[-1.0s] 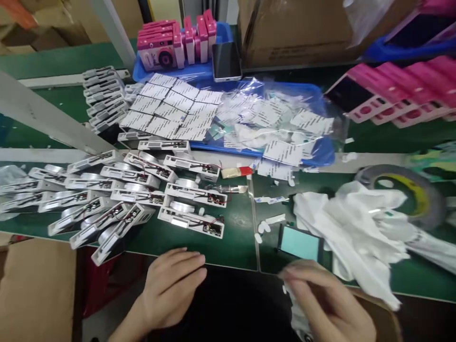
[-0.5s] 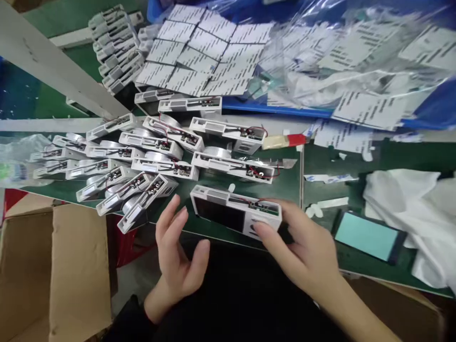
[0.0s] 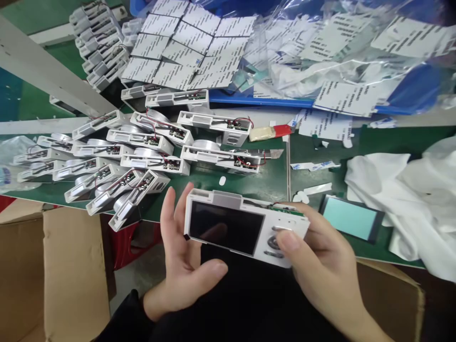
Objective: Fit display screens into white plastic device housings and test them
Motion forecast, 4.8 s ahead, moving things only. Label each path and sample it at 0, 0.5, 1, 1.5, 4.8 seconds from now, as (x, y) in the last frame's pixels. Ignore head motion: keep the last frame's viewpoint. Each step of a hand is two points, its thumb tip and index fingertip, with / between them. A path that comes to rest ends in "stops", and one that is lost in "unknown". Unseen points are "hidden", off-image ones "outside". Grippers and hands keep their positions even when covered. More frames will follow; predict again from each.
white device housing with black screen: (244, 228) (238, 232) (240, 231) (237, 206) hidden
left hand: (221, 260)/(172, 192) (249, 261)/(240, 239) (246, 250)/(253, 244) (250, 226)/(229, 197) unknown
right hand: (269, 227)/(261, 219) (257, 247)/(253, 218) (253, 240)/(250, 223) (254, 219)/(258, 215) (223, 166)/(227, 156)

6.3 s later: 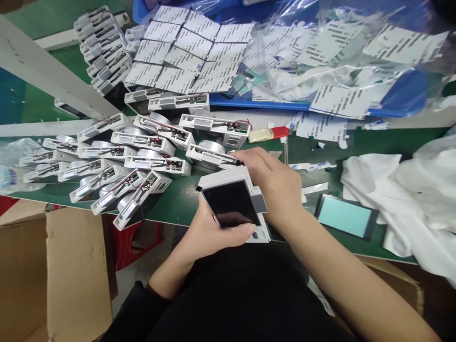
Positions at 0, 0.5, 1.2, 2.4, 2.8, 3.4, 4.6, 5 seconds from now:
white device housing with black screen: (234, 204) (234, 204) (230, 211) stops
left hand: (263, 232)/(231, 193) (271, 231)/(232, 188) (260, 240)/(231, 199) (261, 240)/(228, 191) (264, 241)/(229, 187) (264, 242)/(230, 186) (263, 243)/(230, 186) (262, 246)/(230, 187)
right hand: (240, 173)/(229, 158) (242, 168)/(229, 158) (233, 166)/(230, 158) (237, 167)/(230, 159) (236, 169)/(230, 159) (232, 169)/(229, 160) stops

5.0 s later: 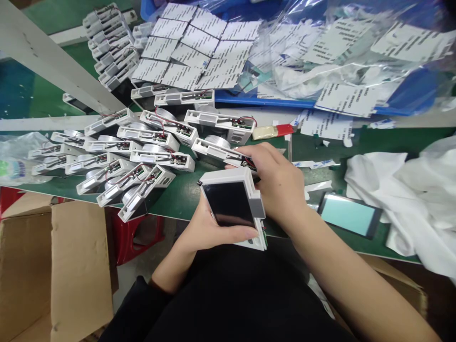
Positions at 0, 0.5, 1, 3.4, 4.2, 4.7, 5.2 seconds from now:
white device housing with black screen: (234, 207) (234, 207) (234, 207) hidden hidden (235, 228) (235, 230)
white device housing with black screen: (224, 156) (224, 156) (225, 156) (252, 145) (235, 155) stops
right hand: (233, 166)/(234, 155) (232, 165)/(233, 154) (232, 165)/(234, 155) (282, 133)/(266, 163) (251, 150)/(243, 162) (255, 150)/(244, 158) (254, 150)/(242, 156)

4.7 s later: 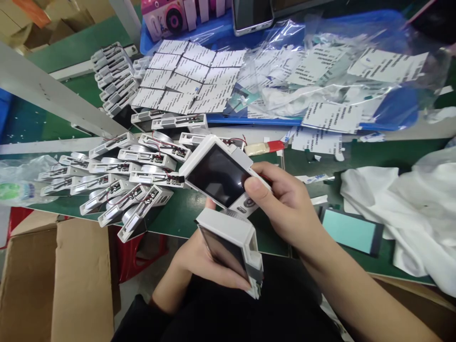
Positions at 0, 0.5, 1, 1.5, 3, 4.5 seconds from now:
left hand: (249, 321)/(252, 282) (249, 314)/(245, 284) (248, 319)/(241, 281) (252, 312)/(240, 279) (249, 314)/(244, 272) (257, 321)/(257, 240)

